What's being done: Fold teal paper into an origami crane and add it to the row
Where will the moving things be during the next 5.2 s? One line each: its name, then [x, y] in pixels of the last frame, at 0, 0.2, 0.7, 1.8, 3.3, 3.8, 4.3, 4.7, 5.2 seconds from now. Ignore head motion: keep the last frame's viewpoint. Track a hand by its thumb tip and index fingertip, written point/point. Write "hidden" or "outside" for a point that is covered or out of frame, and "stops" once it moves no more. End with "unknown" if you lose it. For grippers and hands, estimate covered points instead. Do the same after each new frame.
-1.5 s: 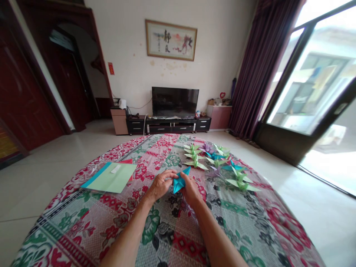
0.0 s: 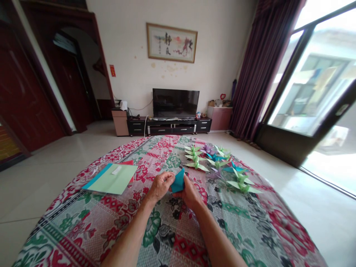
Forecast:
partly folded teal origami paper: [178, 182] [176, 181] [175, 183] [172, 189] [175, 177] [174, 175] [174, 175] [175, 180] [177, 181]
left hand: [175, 177]/[176, 179] [174, 175]/[174, 177] [174, 177]/[175, 176] [173, 176]/[173, 176] [176, 170]/[176, 173] [175, 169]/[175, 170] [173, 165]/[173, 167] [175, 176]/[178, 177] [175, 177]/[179, 174]
right hand: [182, 173]/[173, 178] [181, 174]/[173, 179] [176, 181]/[171, 180] [175, 183]/[174, 187] [176, 181]/[172, 181] [176, 183]/[170, 180] [176, 183]/[170, 180] [179, 183]/[174, 183] [181, 185]/[178, 185]

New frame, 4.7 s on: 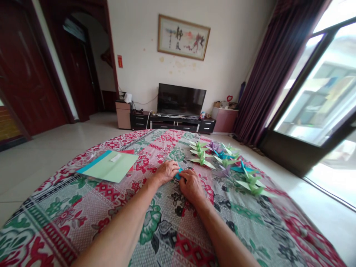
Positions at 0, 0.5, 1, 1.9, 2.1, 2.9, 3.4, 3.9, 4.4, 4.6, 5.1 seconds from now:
partly folded teal origami paper: [179, 174] [180, 175] [181, 174] [176, 170] [176, 169] [179, 172] [178, 168] [180, 165] [181, 162] stops
left hand: [178, 170]/[181, 172] [178, 171]/[182, 168] [180, 173]/[182, 167] [179, 172]/[177, 156] [179, 174]/[175, 154] [181, 174]/[177, 156] [180, 174]/[175, 155] [180, 169]/[177, 161] [180, 166]/[182, 163] [180, 166]/[181, 162] [179, 165]/[179, 159]
right hand: [183, 178]/[177, 177] [185, 180]/[181, 180] [188, 180]/[185, 178] [181, 169]/[176, 165] [180, 169]/[176, 165] [176, 162]/[179, 164] [185, 170]/[181, 171] [184, 166]/[182, 161] [185, 163]/[184, 160] [184, 163]/[184, 159] [191, 157]/[185, 160]

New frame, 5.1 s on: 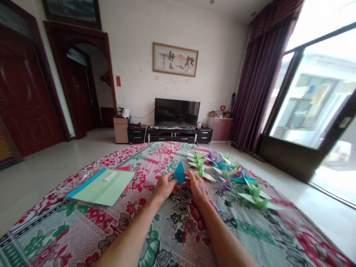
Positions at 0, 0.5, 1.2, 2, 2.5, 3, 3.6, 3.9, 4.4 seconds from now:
partly folded teal origami paper: [179, 174] [179, 176] [179, 177] [181, 176] [175, 167] [176, 174] [175, 177] stops
left hand: [177, 180]/[177, 173] [174, 180]/[178, 172] [177, 176]/[178, 175] [177, 173]/[175, 169] [178, 174]/[178, 170] [174, 173]/[175, 176] [175, 174]/[177, 172] [172, 169]/[177, 172] [177, 171]/[178, 173]
right hand: [189, 171]/[183, 174] [183, 179]/[181, 173] [179, 178]/[178, 173] [181, 174]/[180, 177] [178, 181]/[174, 173] [180, 175]/[179, 167] [179, 177]/[179, 173] [180, 177]/[180, 175] [183, 173]/[181, 177]

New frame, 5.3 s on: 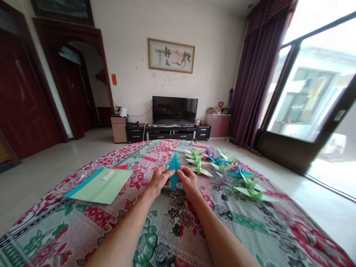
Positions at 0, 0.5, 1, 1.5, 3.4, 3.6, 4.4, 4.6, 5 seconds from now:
partly folded teal origami paper: [175, 171] [175, 173] [173, 177] [174, 180] stops
left hand: [175, 170]/[174, 174] [174, 171]/[172, 176] [173, 172]/[171, 176] [170, 182]/[174, 171] [170, 186]/[168, 191] [170, 186]/[167, 191] [169, 185]/[166, 189] [169, 185]/[166, 189] [169, 186]/[169, 187]
right hand: [178, 170]/[178, 170] [176, 173]/[176, 170] [174, 175]/[174, 172] [182, 170]/[185, 164] [177, 185]/[176, 190] [178, 184]/[177, 189] [179, 185]/[178, 189] [179, 185]/[178, 189] [177, 184]/[176, 186]

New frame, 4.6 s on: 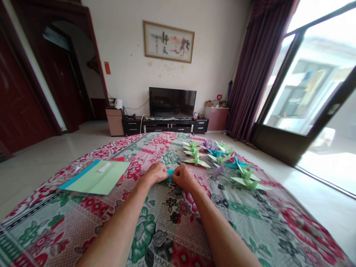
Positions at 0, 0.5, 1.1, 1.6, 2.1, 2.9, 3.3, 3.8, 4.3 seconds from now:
left hand: [166, 176]/[164, 179] [167, 177]/[167, 178] [166, 177]/[167, 177] [163, 178]/[166, 176] [160, 177]/[166, 175] [165, 172]/[168, 170] [167, 171]/[168, 170] [166, 172]/[169, 170] [164, 174]/[168, 173]
right hand: [177, 176]/[176, 180] [175, 175]/[174, 177] [177, 176]/[176, 177] [178, 177]/[178, 178] [182, 177]/[179, 178] [175, 173]/[174, 170] [176, 172]/[173, 170] [175, 172]/[170, 171] [179, 174]/[172, 173]

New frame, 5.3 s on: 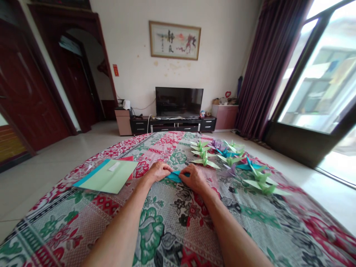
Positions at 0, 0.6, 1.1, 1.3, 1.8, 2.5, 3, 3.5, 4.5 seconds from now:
partly folded teal origami paper: [175, 177] [175, 177] [174, 177] [173, 177] [175, 177] [179, 166] [175, 165] [176, 174] [176, 177]
left hand: [169, 174]/[173, 173] [168, 173]/[172, 172] [167, 173]/[171, 173] [167, 173]/[171, 173] [166, 172]/[169, 170] [175, 167]/[172, 173] [179, 170]/[178, 168] [173, 179]/[175, 178] [172, 174]/[175, 174]
right hand: [182, 175]/[180, 176] [181, 175]/[180, 176] [181, 175]/[180, 176] [180, 173]/[180, 175] [182, 174]/[179, 172] [181, 166]/[180, 163] [175, 165]/[178, 168] [185, 167]/[182, 164] [182, 176]/[179, 176]

